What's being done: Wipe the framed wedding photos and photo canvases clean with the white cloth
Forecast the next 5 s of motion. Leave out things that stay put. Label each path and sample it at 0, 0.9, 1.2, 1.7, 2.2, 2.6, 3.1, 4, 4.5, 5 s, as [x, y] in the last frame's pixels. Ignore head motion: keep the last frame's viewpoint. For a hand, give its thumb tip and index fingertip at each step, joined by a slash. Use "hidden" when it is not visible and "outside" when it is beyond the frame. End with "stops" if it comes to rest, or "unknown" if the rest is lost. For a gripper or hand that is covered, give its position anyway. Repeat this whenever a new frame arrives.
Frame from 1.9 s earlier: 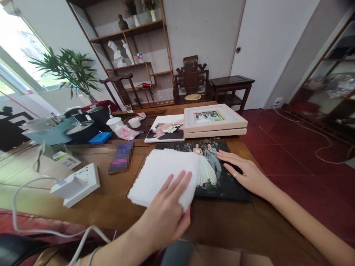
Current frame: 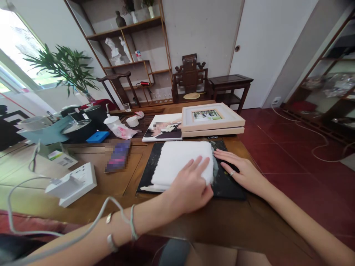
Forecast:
white folded cloth: [182, 165] [189, 167] [201, 175] [180, 163] [197, 155] [171, 171] [163, 176] [161, 175] [157, 151] [158, 168]
left hand: [208, 185]/[204, 185] [222, 183]/[214, 176] [236, 193]/[229, 174] [212, 172]/[204, 171] [224, 174]/[217, 173] [199, 192]/[193, 192] [187, 200]/[182, 203] [184, 202]/[178, 204] [175, 168]/[168, 176] [177, 190]/[173, 197]
right hand: [222, 163]/[212, 156] [223, 163]/[212, 155] [226, 160]/[216, 151] [222, 164]/[212, 156] [225, 165]/[222, 149] [224, 163]/[215, 154] [222, 163]/[216, 151] stops

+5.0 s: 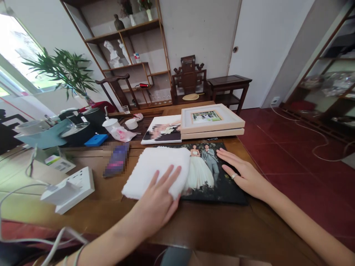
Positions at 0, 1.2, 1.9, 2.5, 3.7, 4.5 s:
white folded cloth: [158, 172] [175, 164] [187, 154] [191, 171] [144, 172] [131, 173]
left hand: [178, 195]/[174, 202] [201, 186]/[195, 184] [215, 169]/[208, 165] [223, 187]/[215, 182] [170, 182]/[164, 195] [140, 185]/[134, 183]
right hand: [224, 166]/[215, 153] [223, 166]/[215, 154] [223, 166]/[215, 154] [224, 166]/[215, 155] [224, 164]/[216, 156] [159, 214]/[162, 170]

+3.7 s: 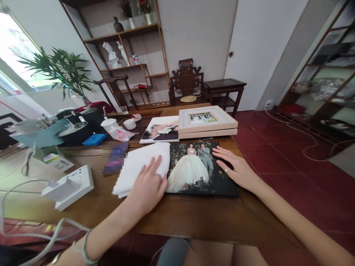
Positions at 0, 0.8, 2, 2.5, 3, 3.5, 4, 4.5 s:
white folded cloth: [143, 168] [130, 169] [125, 174] [126, 173] [162, 184] [154, 180] [144, 176] hidden
dark wedding photo canvas with white back and stand: [186, 167] [186, 167] [196, 177] [199, 175] [202, 173] [205, 171] [190, 170] [190, 174]
left hand: [167, 178]/[161, 191] [139, 181]/[133, 179] [129, 180]/[126, 175] [131, 180]/[127, 176] [172, 204]/[181, 193] [167, 205]/[165, 217] [151, 198]/[151, 210] unknown
right hand: [218, 161]/[211, 154] [157, 208]/[160, 167] [180, 204]/[165, 185] unknown

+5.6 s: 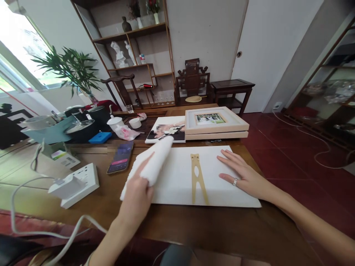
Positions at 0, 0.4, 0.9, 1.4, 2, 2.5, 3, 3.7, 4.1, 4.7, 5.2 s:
white folded cloth: [148, 166] [147, 153] [154, 155] [157, 151] [154, 155] [158, 155] [160, 174] [161, 189] [164, 157] [163, 162] [180, 186]
left hand: [147, 182]/[158, 164] [144, 161]/[153, 136] [170, 166]/[164, 177] [174, 163]/[158, 169] [175, 165]/[164, 175] [178, 168]/[168, 178] [182, 194]/[174, 205] [186, 212]/[181, 222] [184, 172]/[173, 182] [185, 175]/[175, 188] [205, 217]/[200, 221]

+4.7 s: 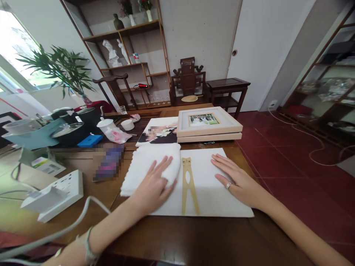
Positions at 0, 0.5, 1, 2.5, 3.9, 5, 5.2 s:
white folded cloth: [152, 168] [169, 195] [173, 156] [196, 184] [191, 200] [183, 162] [188, 199]
left hand: [175, 182]/[164, 196] [194, 229]/[189, 233] [199, 164]/[191, 168] [231, 203]/[226, 189] [225, 227]/[220, 219] [210, 182]/[203, 178] [222, 233]/[214, 221]
right hand: [216, 176]/[211, 161] [216, 176]/[211, 161] [217, 176]/[210, 160] [226, 167]/[215, 155] [224, 172]/[212, 162] stops

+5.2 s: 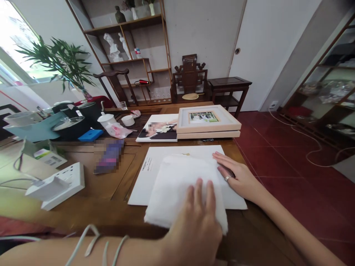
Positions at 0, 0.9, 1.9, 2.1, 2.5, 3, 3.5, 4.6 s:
white folded cloth: [185, 192] [168, 186] [153, 174] [151, 156] [149, 198] [150, 153] [151, 190] [150, 165]
left hand: [216, 223]/[210, 212] [181, 216]/[181, 221] [179, 199]/[164, 206] [173, 170]/[160, 180] [173, 227]/[166, 232] [167, 167]/[154, 177] [167, 223]/[160, 231] [167, 184]/[158, 193]

